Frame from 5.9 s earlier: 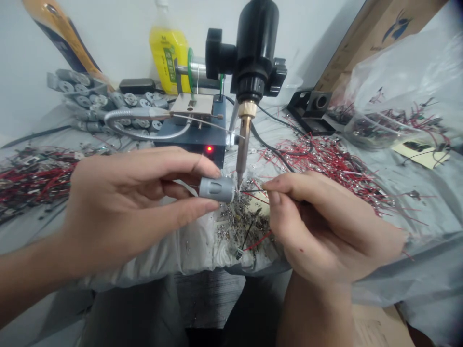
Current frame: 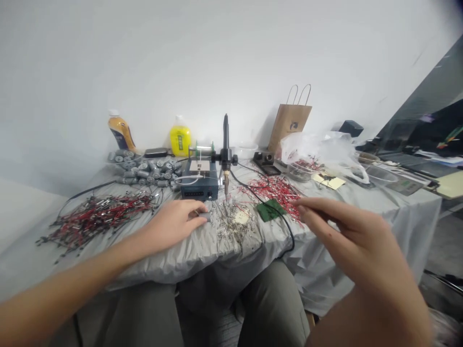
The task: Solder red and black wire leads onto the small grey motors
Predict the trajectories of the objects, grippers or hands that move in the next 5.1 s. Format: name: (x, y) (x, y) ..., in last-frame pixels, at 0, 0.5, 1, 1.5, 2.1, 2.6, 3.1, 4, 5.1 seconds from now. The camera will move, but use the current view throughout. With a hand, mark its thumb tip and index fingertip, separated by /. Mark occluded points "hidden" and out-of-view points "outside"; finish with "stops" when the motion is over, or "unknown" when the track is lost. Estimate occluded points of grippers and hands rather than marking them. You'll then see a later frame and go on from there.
small grey motor: (204, 215) (208, 213) (212, 209) (217, 206) (219, 205) (218, 203) stops
red wire lead: (295, 204) (275, 203) (262, 202) (252, 201) (246, 188) (241, 187) (242, 186) (245, 186) (244, 195)
left hand: (205, 218)/(206, 214) (216, 213)/(218, 212) (216, 207)/(216, 204) (222, 207)/(219, 202) (223, 205)/(217, 200) (220, 206)/(216, 199) (218, 204)/(218, 195) stops

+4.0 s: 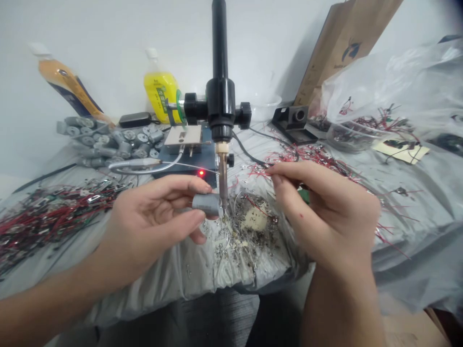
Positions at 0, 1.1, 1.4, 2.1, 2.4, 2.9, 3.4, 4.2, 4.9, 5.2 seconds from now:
red wire lead: (263, 172) (261, 197) (253, 205) (249, 201) (249, 200) (248, 200) (246, 201) (256, 187) (256, 201) (249, 203)
right hand: (277, 181)/(267, 181) (277, 201)/(271, 206) (269, 207)/(266, 216) (267, 198)/(261, 207) (267, 201)/(260, 210) (265, 198)/(259, 209) (265, 199)/(254, 208) (266, 189)/(266, 199) (269, 197)/(264, 209) (261, 200)/(252, 210)

